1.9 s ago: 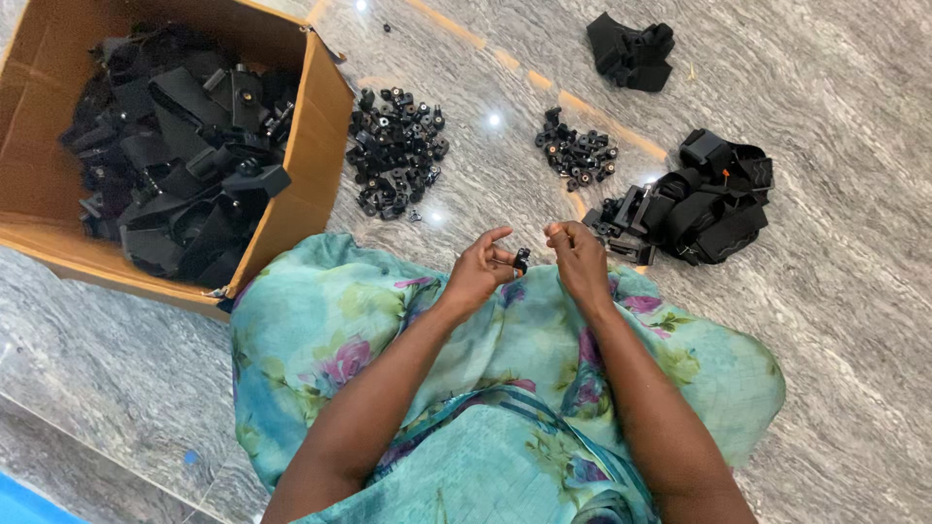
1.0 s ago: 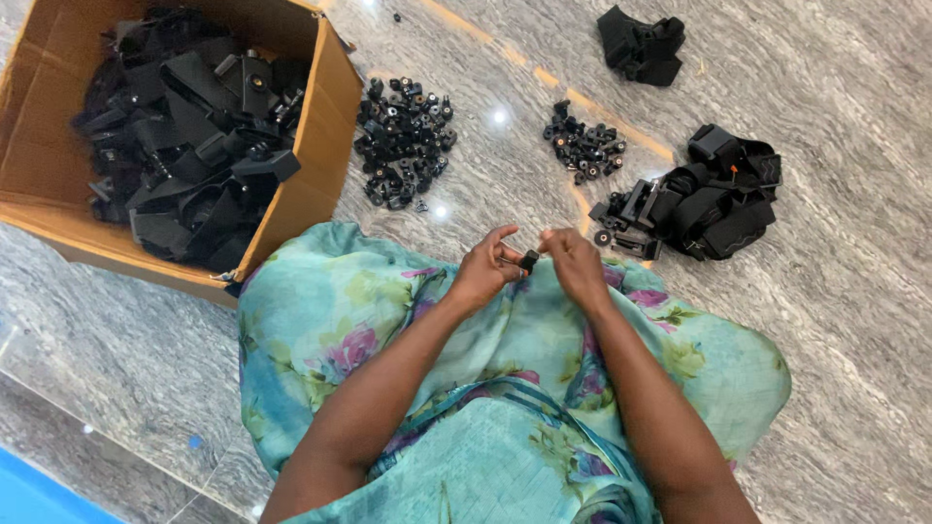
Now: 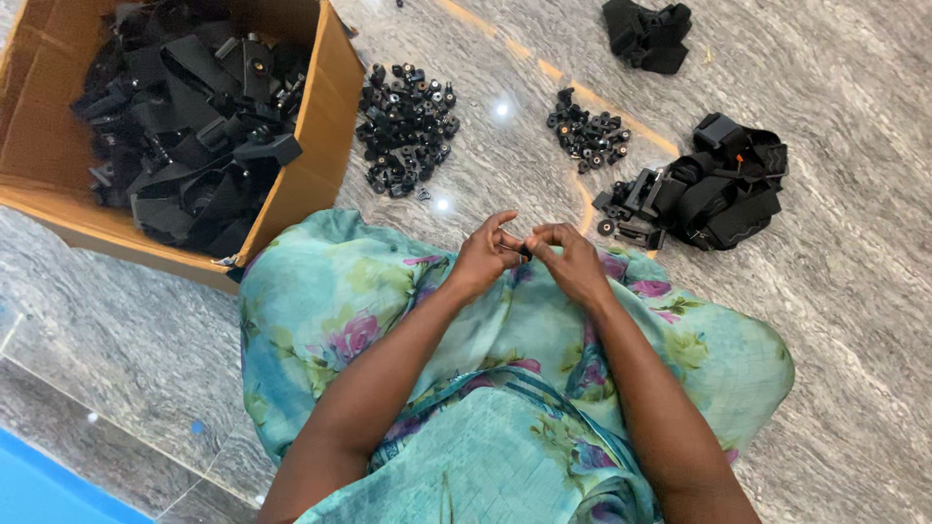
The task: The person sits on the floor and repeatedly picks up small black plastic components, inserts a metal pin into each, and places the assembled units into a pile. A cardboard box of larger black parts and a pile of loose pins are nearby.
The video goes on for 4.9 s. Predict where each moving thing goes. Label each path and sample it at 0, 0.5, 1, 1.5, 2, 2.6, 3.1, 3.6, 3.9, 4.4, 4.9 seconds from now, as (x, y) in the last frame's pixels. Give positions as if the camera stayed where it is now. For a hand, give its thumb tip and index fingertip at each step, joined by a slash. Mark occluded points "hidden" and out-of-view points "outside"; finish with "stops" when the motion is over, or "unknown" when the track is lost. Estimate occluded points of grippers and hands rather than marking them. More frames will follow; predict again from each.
small black plastic mount adapter: (526, 250) (530, 250) (530, 246) (535, 238) (539, 225) (481, 196) (479, 203) (612, 214) stops
left hand: (520, 260)/(515, 213) (519, 263)/(515, 215) (519, 262)/(515, 215) (526, 252)/(521, 208) (526, 245)/(523, 203) (483, 211)/(476, 184) (479, 209)/(470, 192) (537, 224)/(535, 202) (530, 215)/(528, 208) (532, 215)/(531, 207) (526, 208)/(532, 210)
right hand: (536, 242)/(540, 245) (553, 212)/(545, 244) (549, 219)/(545, 223) (543, 222)/(541, 226) (546, 215)/(539, 223) (530, 255)/(539, 247) (532, 266)/(540, 254) (568, 253)/(584, 254) (600, 157)/(622, 130) (606, 178)/(620, 162) (562, 208)/(569, 195)

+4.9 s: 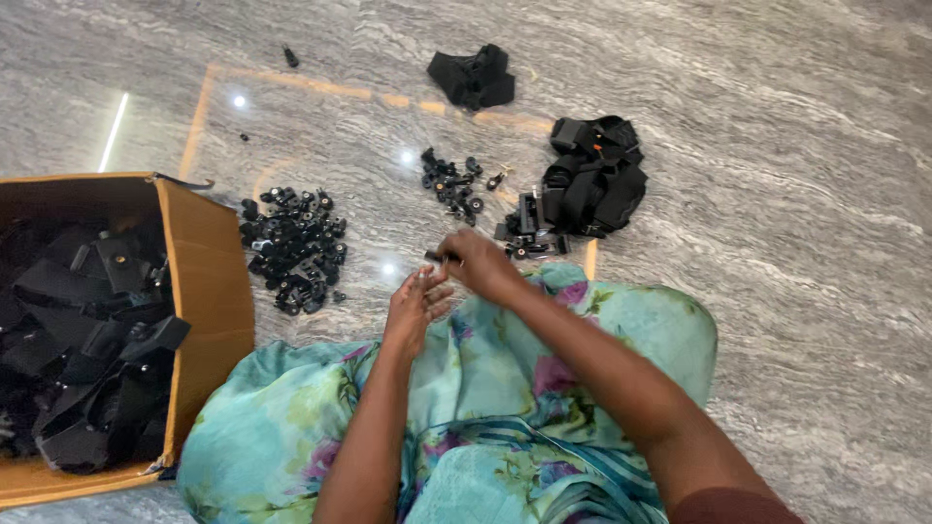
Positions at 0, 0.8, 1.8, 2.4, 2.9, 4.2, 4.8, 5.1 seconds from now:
small black plastic mount adapter: (435, 258) (406, 296) (411, 299) (409, 293) (419, 295) stops
left hand: (420, 277)/(431, 273) (404, 311)/(401, 290) (407, 301)/(410, 286) (411, 304)/(404, 283) (419, 309)/(404, 278) (423, 315)/(418, 288) (422, 314)/(406, 280) (422, 314)/(404, 279)
right hand: (446, 268)/(447, 253) (421, 303)/(415, 283) (412, 289)/(422, 300) (422, 298)/(426, 287) (423, 297)/(429, 282) (422, 281)/(435, 295) (424, 288)/(434, 293) (430, 273)/(437, 279)

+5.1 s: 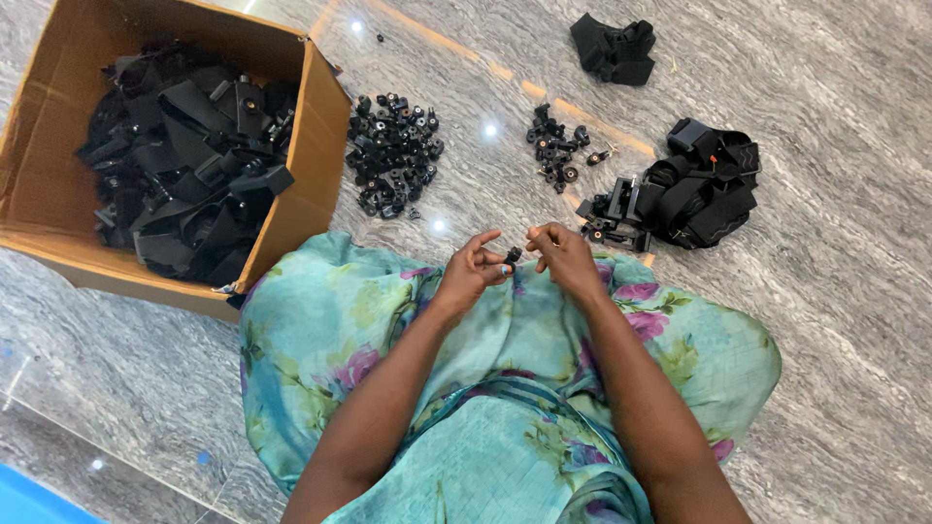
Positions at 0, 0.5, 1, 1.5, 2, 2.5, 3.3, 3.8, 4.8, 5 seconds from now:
small black plastic mount adapter: hidden hidden hidden hidden hidden (540, 244) (521, 246) (516, 244) (508, 246) (505, 248)
left hand: (506, 270)/(500, 233) (509, 271)/(501, 233) (511, 272)/(503, 233) (513, 272)/(504, 234) (510, 257)/(502, 229) (467, 211)/(444, 189) (508, 245)/(511, 230) (515, 257)/(513, 237) (506, 254)/(504, 235) (504, 252)/(505, 237)
right hand: (531, 235)/(530, 245) (539, 232)/(531, 245) (537, 232)/(532, 248) (542, 226)/(531, 245) (544, 222)/(538, 229) (578, 199)/(537, 209) (528, 239)/(518, 227) (523, 239)/(519, 234) (516, 253)/(513, 247) (513, 254)/(514, 246)

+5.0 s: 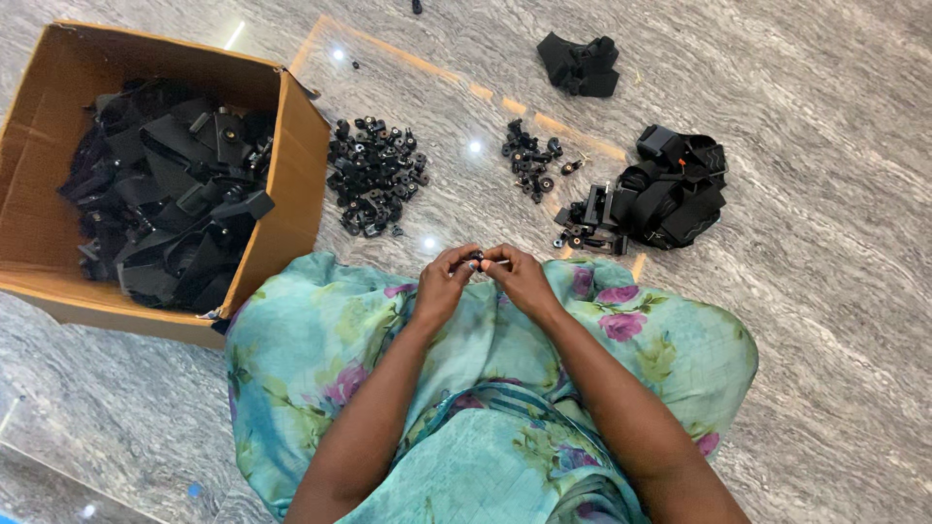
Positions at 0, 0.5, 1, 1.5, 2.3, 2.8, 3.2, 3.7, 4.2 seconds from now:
small black plastic mount adapter: (476, 259) (478, 261) (483, 272) (424, 228) hidden hidden hidden hidden hidden
left hand: (474, 263)/(475, 248) (475, 266)/(478, 253) (479, 281)/(482, 256) (426, 235)/(415, 222) (424, 216)/(403, 211) (428, 217)/(415, 210) (432, 217)/(425, 209) (438, 216)/(433, 208) (437, 221)/(434, 211)
right hand: (483, 264)/(485, 257) (486, 264)/(487, 250) (487, 259)/(488, 263) (463, 287)/(469, 288) (510, 219)/(517, 192) (571, 203)/(567, 193) (534, 224)/(544, 215) (515, 215)/(515, 211) (570, 203)/(574, 202)

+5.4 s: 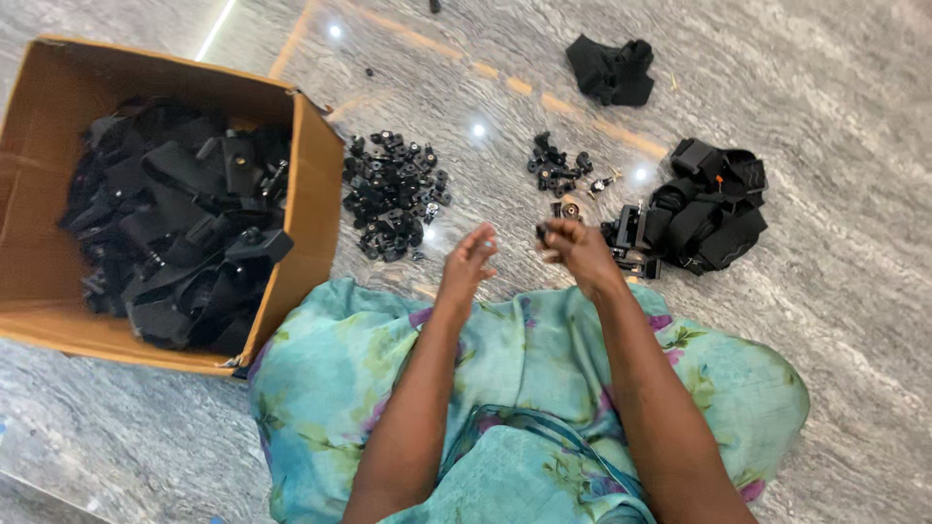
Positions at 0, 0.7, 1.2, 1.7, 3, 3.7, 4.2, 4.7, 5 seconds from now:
small black plastic mount adapter: (543, 231) (521, 293) (506, 300) (512, 299) (513, 288) (511, 295) (460, 254) (461, 232) (462, 216)
left hand: (490, 244)/(490, 227) (518, 311)/(513, 282) (506, 318)/(503, 292) (509, 314)/(511, 293) (507, 303)/(510, 279) (507, 303)/(510, 282) (461, 264)/(457, 253) (444, 250)/(425, 227) (478, 293)/(467, 263)
right hand: (548, 235)/(541, 227) (548, 292)/(532, 290) (519, 297)/(515, 298) (525, 290)/(522, 301) (517, 289)/(523, 285) (515, 288)/(517, 298) (504, 299)/(511, 302) (494, 320)/(505, 315) (520, 277)/(526, 273)

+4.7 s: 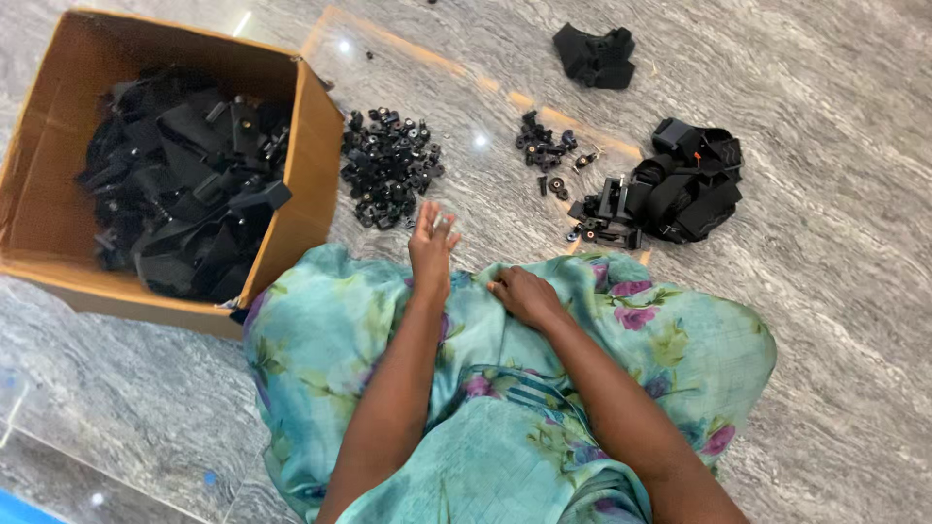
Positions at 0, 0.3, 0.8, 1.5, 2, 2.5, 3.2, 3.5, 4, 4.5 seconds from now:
small black plastic mount adapter: hidden hidden hidden (561, 174) (534, 249) (502, 245) (504, 248) (501, 254) (502, 245) (497, 248)
small black adapter with silver nut: (584, 162) (584, 162) (584, 169) (583, 176) stops
left hand: (445, 218)/(427, 199) (474, 253)/(465, 228) (492, 248)/(487, 236) (493, 246)/(487, 233) (523, 258)/(531, 250) (502, 260)/(506, 255) (499, 256)/(503, 242) (499, 264)/(502, 247) (494, 248)/(497, 235) (490, 248)/(497, 239)
right hand: (490, 285)/(501, 282) (516, 247)/(521, 246) (589, 169)/(588, 163) (558, 183)/(562, 169) (531, 262)/(533, 239) (512, 261)/(512, 245) (510, 256)/(512, 244) (508, 262)/(511, 255) (510, 258)/(511, 240) (503, 257)/(507, 244)

